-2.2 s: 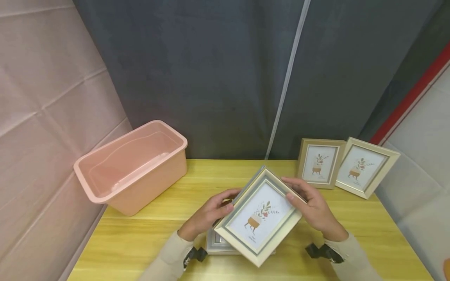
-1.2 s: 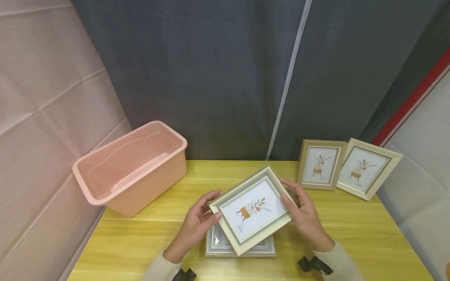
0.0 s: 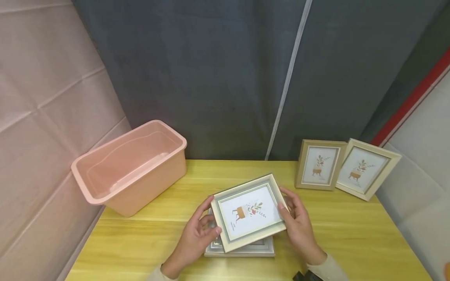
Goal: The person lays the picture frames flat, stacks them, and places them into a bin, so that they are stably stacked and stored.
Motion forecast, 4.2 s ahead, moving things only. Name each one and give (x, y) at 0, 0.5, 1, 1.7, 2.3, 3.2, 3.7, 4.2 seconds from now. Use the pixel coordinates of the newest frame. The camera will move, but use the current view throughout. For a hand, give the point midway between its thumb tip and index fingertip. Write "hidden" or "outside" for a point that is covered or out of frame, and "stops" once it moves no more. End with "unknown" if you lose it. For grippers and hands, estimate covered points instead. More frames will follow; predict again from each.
cream picture frame with grey inner border: (249, 212) (244, 217) (242, 224) (239, 227) stops
right hand: (280, 198) (275, 209) (271, 218) (267, 223) (266, 222) (277, 207) (288, 187) (299, 167)

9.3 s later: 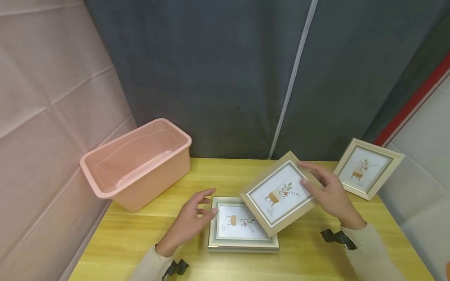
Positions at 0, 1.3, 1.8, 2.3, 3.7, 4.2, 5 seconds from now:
tan wooden picture frame: hidden (261, 215) (256, 211) (254, 207) (248, 208) (245, 213) (243, 218)

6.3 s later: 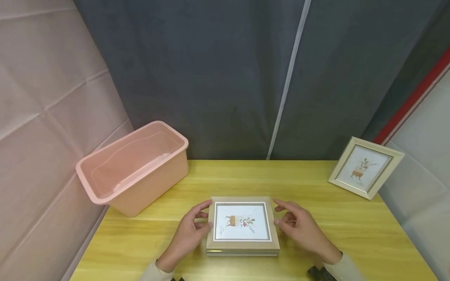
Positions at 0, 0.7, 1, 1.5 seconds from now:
right hand: (274, 212) (300, 190) (314, 180) (340, 159)

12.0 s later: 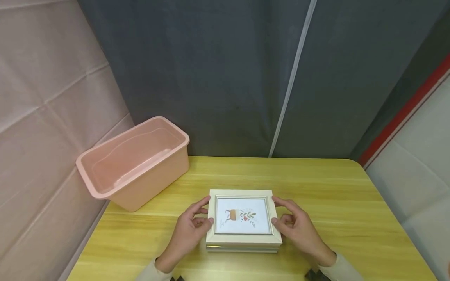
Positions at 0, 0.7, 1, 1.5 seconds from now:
left hand: (211, 211) (206, 209) (192, 202) (146, 188)

